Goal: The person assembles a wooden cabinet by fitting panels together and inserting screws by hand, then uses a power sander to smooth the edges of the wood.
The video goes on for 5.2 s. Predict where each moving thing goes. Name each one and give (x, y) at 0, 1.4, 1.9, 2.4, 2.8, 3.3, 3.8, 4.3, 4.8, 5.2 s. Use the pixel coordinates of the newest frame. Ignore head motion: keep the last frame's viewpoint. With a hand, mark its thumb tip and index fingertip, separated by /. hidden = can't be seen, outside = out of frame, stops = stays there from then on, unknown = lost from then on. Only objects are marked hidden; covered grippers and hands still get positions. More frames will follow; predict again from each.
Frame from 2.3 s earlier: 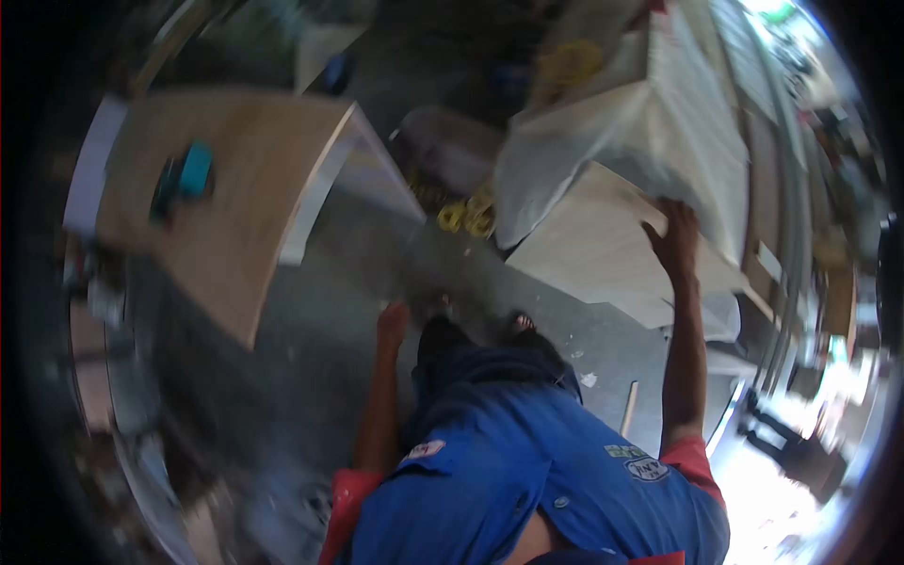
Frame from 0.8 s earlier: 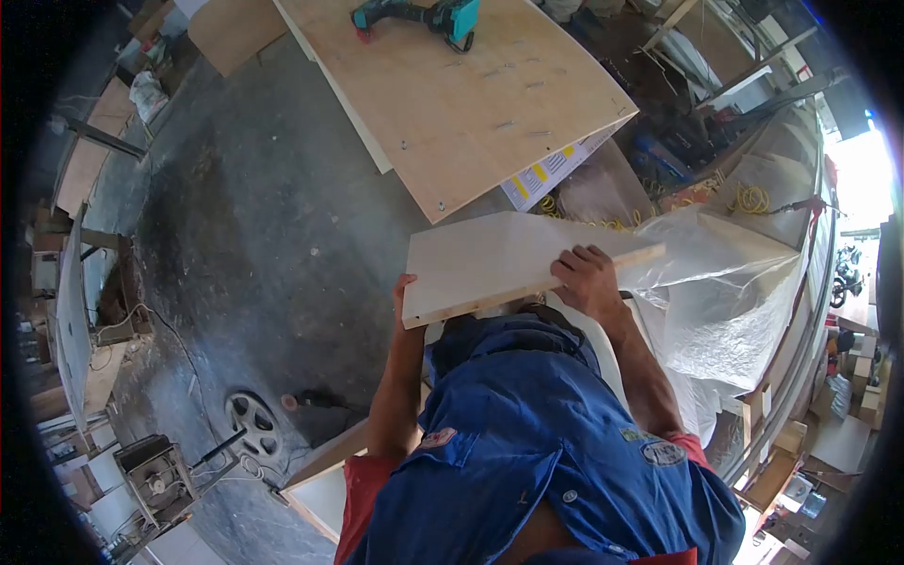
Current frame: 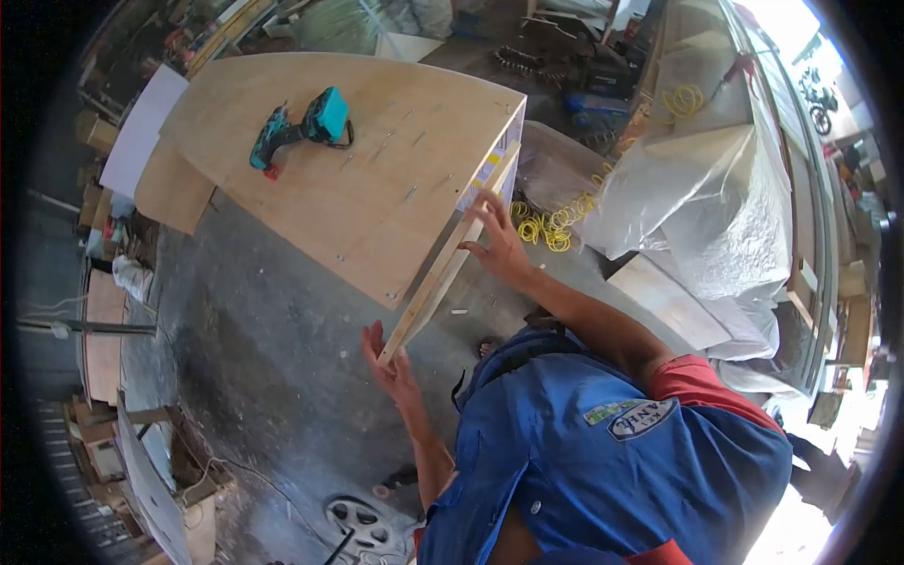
light wooden panel: (446, 263) (484, 211) (473, 222) (438, 263) (417, 304) (396, 329) (390, 331) stops
left hand: (389, 347)/(364, 325) (387, 316)/(399, 309) (375, 315)/(371, 300) (377, 313)/(370, 289) (387, 303)/(397, 287) (395, 298)/(398, 275) (393, 296)/(404, 276) (424, 296)/(407, 274) (419, 292)/(397, 285) (414, 297)/(394, 287)
right hand: (462, 242)/(466, 206) (533, 116)/(517, 121) (519, 118)/(520, 115) (437, 262)/(414, 244) (412, 287)/(387, 276) (412, 285)/(389, 277) (413, 290)/(388, 278) (415, 276)/(385, 278) stops

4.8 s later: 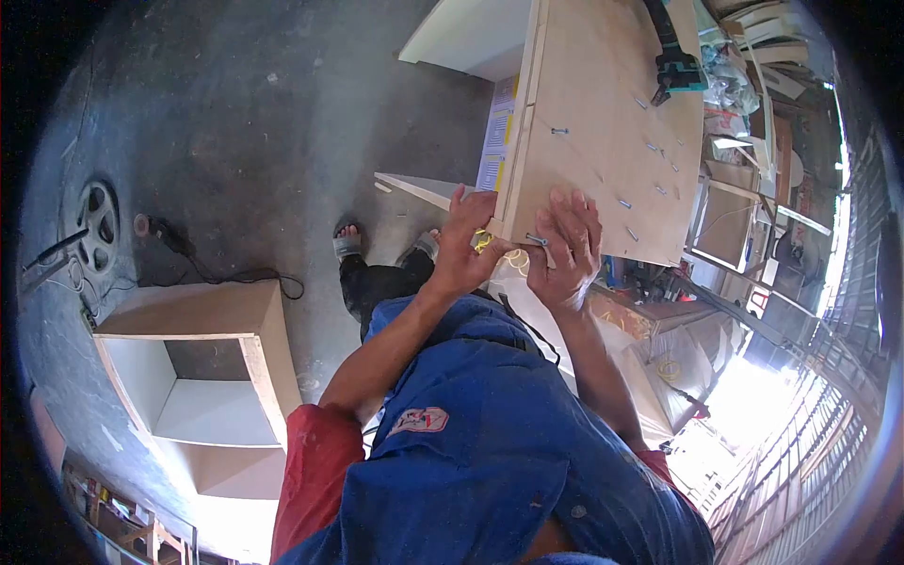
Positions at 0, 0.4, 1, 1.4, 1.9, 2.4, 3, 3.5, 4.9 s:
light wooden panel: (431, 189) (424, 193) (414, 191) (417, 200) (434, 210) (519, 278) (558, 404) (562, 447) (532, 393)
left hand: (517, 242)/(506, 198) (510, 239)/(507, 200) (512, 237)/(505, 202) (515, 243)/(501, 210) (509, 237)/(507, 204) (459, 313)/(493, 304) (540, 378)/(559, 378) (584, 419)/(589, 411) (408, 220)/(410, 205)
right hand: (538, 230)/(538, 208) (535, 231)/(538, 210) (536, 231)/(536, 210) (538, 229)/(539, 207) (534, 231)/(544, 205) (576, 310)/(602, 288) (576, 435)/(589, 435) (560, 469)/(568, 472) (503, 398)/(515, 396)

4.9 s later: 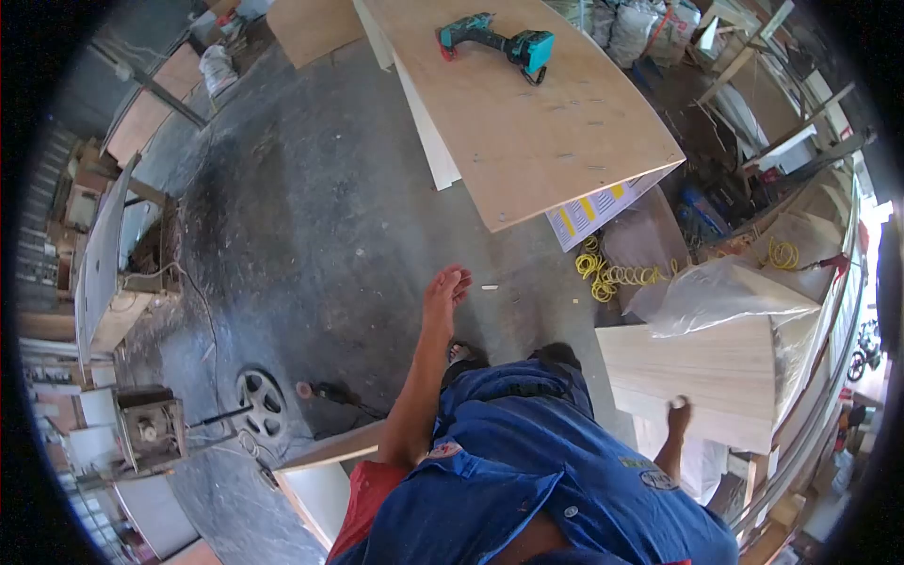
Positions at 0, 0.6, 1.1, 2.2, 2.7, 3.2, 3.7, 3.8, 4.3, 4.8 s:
light wooden panel: (692, 379) (622, 366) stops
teal power sander with yellow disc: (328, 393) (328, 393) (328, 393) (328, 393) (328, 385) (291, 383) (364, 325) (384, 333) (473, 413) (519, 404)
left hand: (456, 270)/(459, 263) (458, 195)/(465, 201) (458, 168)/(489, 138) (309, 283)/(330, 273) (305, 294)/(321, 287) (271, 369)/(295, 402) (316, 327)/(351, 333) (348, 324)/(380, 331) (398, 340)/(417, 341) (448, 372)/(456, 366)
right hand: (667, 399)/(678, 391) (531, 307)/(536, 300) (362, 376)/(364, 383) (307, 379)/(313, 397) (313, 379)/(320, 384) (237, 380)/(269, 376) (292, 330)/(343, 347) (329, 308)/(363, 336) (480, 432)/(485, 405) (536, 416)/(530, 404)

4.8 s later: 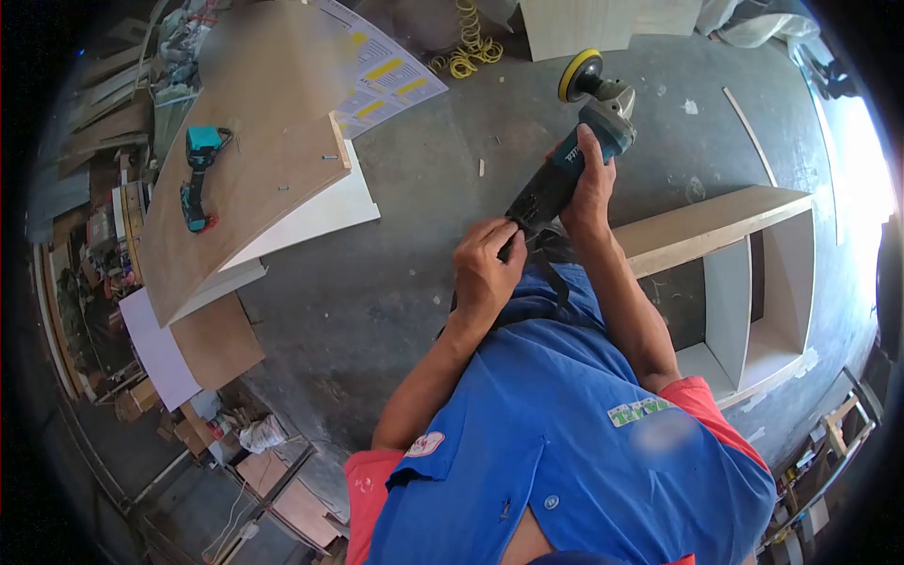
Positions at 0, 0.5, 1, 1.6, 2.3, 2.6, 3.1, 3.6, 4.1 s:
teal power sander with yellow disc: (582, 145) (594, 179) (528, 229) (423, 193) (419, 192) (419, 180) (413, 167) (413, 168) (422, 179)
left hand: (520, 229)/(514, 218) (305, 199)/(304, 163) (315, 195)/(303, 153) (306, 190)/(297, 151) (302, 190)/(302, 151) (307, 193)/(299, 153) stops
right hand: (589, 124)/(577, 132) (601, 149)/(576, 164) (510, 212)/(503, 220) (415, 194)/(419, 197) (408, 196)/(414, 199) (405, 187)/(415, 185) (401, 172)/(410, 171) (401, 175)/(409, 173) (409, 188)/(416, 188)

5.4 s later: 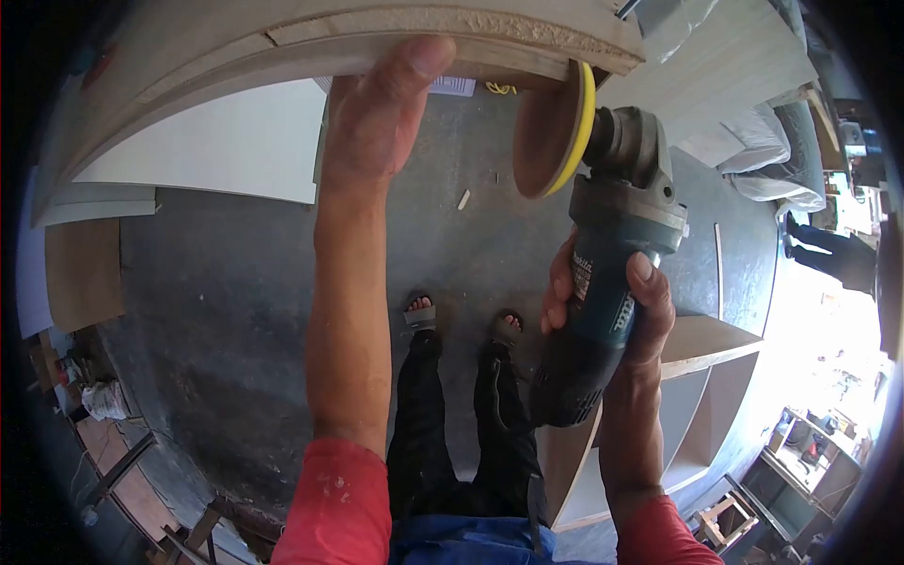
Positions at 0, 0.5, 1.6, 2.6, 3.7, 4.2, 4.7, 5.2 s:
teal power sander with yellow disc: (614, 243) (616, 222) (618, 159) (612, 145) (591, 232) (613, 227) (614, 212) (603, 164)
left hand: (404, 64)/(413, 51) (369, 86)/outside (332, 39)/outside (352, 37)/outside (375, 33)/outside (400, 43)/outside (359, 38)/outside (333, 32)/outside
right hand: (647, 251)/(569, 234) (647, 232)/(571, 229) (640, 169)/(572, 167) (637, 151)/(564, 164) (609, 246)/(552, 237) (635, 237)/(563, 233) (632, 226)/(566, 216) (624, 173)/(563, 172)

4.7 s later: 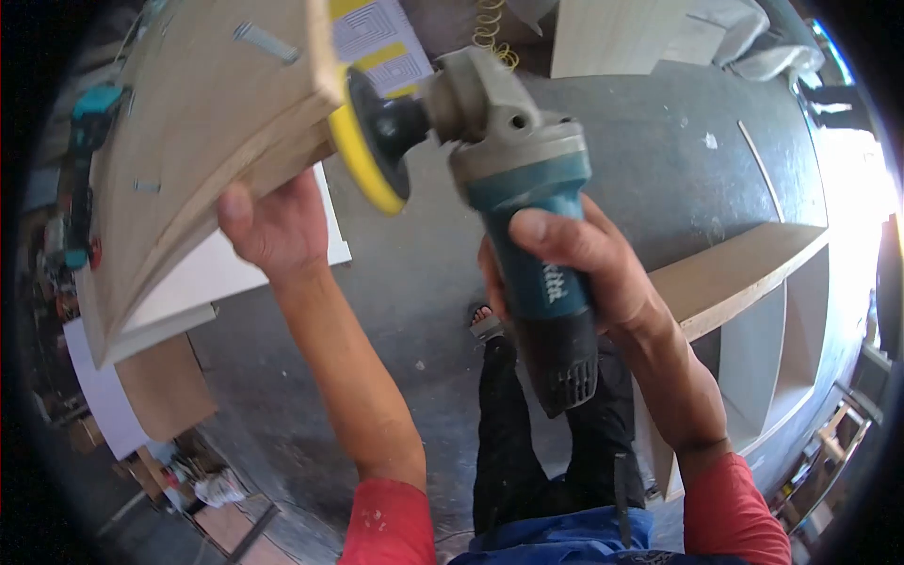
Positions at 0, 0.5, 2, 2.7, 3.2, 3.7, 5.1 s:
teal power sander with yellow disc: (523, 201) (494, 151) (509, 201) (502, 155) (532, 215) (545, 228) (509, 165)
left hand: (221, 191)/(220, 115) (201, 202)/(209, 120) (199, 213)/(224, 126) (213, 210)/(213, 129) (231, 190)/(227, 112) (252, 167)/(238, 103) (208, 189)/(207, 113)
right hand: (526, 217)/(488, 222) (491, 161)/(470, 177) (513, 226)/(476, 207) (508, 174)/(479, 197) (533, 241)/(490, 246) (556, 241)/(513, 244) (512, 188)/(472, 194)

